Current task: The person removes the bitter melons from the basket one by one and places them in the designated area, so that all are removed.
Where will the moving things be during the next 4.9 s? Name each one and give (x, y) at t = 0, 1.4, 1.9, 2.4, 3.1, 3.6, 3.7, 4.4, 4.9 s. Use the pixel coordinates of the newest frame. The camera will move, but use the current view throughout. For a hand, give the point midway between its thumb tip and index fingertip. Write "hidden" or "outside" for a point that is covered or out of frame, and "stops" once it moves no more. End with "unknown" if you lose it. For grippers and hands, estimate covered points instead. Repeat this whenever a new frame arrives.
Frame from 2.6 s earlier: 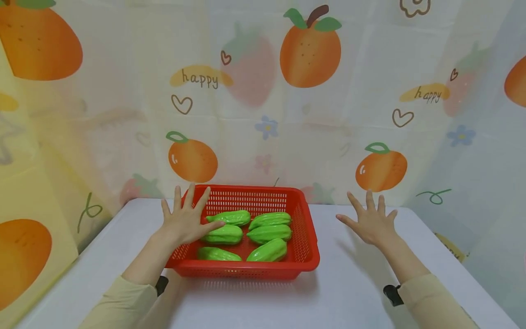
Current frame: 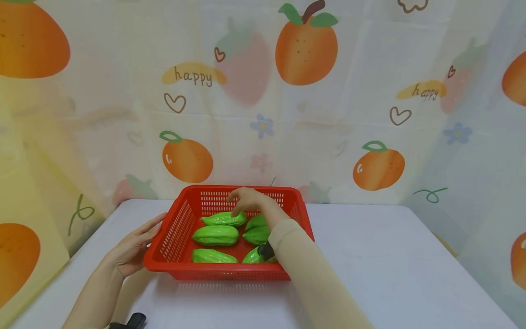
green bitter melon: (225, 219) (224, 219) (228, 216) (242, 198) (285, 186) (310, 183) (316, 185) (334, 207) (340, 216)
right hand: (225, 208) (228, 216) (231, 213) (246, 197) (289, 187) (314, 184) (319, 186) (335, 210) (340, 219)

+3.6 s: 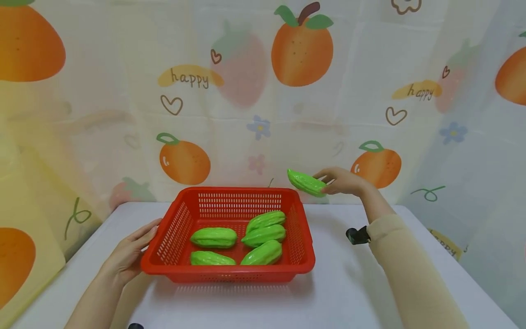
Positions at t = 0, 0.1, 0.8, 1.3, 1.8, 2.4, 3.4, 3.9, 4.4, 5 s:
green bitter melon: (307, 184) (313, 185) (332, 207) (337, 216) stops
right hand: (312, 185) (317, 187) (333, 210) (338, 219) (338, 220) (338, 220) (339, 212) (329, 193) (306, 174) (261, 167)

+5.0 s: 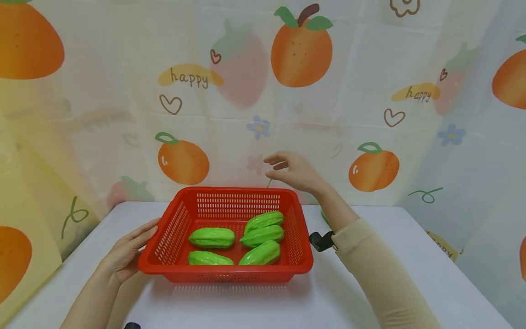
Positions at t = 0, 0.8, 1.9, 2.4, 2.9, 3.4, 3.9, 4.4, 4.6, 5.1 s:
green bitter melon: (212, 238) (212, 238) (212, 238) (212, 238) (212, 238) (211, 238) (213, 238) (216, 230) (216, 222) (216, 202)
right hand: (260, 167) (224, 181) (209, 214) (209, 225) (212, 231) (214, 234) (215, 234) (217, 225) (217, 218) (219, 200)

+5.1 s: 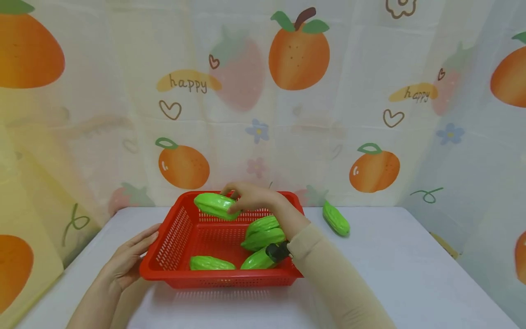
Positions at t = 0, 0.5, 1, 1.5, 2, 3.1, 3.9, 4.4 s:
green bitter melon: (217, 207) (233, 201) (260, 191) (295, 187) (327, 189) (352, 203) (356, 216) (357, 217)
right hand: (220, 205) (235, 201) (262, 194) (297, 192) (328, 193) (353, 205) (359, 217) (359, 218)

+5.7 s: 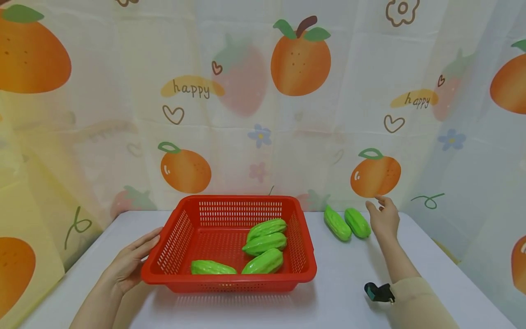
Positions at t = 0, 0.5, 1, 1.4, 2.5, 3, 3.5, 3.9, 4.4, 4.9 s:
right hand: (367, 198) (344, 188) (313, 184) (285, 193) (228, 225) (216, 232) (212, 245) (212, 255) (214, 263) (216, 267)

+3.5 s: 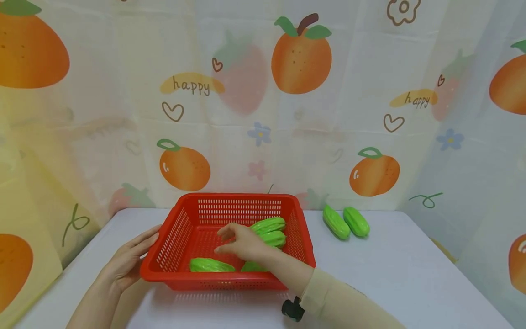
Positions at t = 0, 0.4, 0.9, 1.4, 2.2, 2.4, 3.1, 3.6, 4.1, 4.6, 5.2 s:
green bitter melon: (212, 266) (212, 266) (212, 266) (211, 266) (210, 263) (209, 263) (210, 251) (230, 231) (258, 209) (285, 198) (306, 196)
right hand: (212, 243) (212, 253) (213, 261) (215, 265) (212, 264) (211, 263) (210, 250) (229, 228) (258, 207) (285, 197) (306, 195)

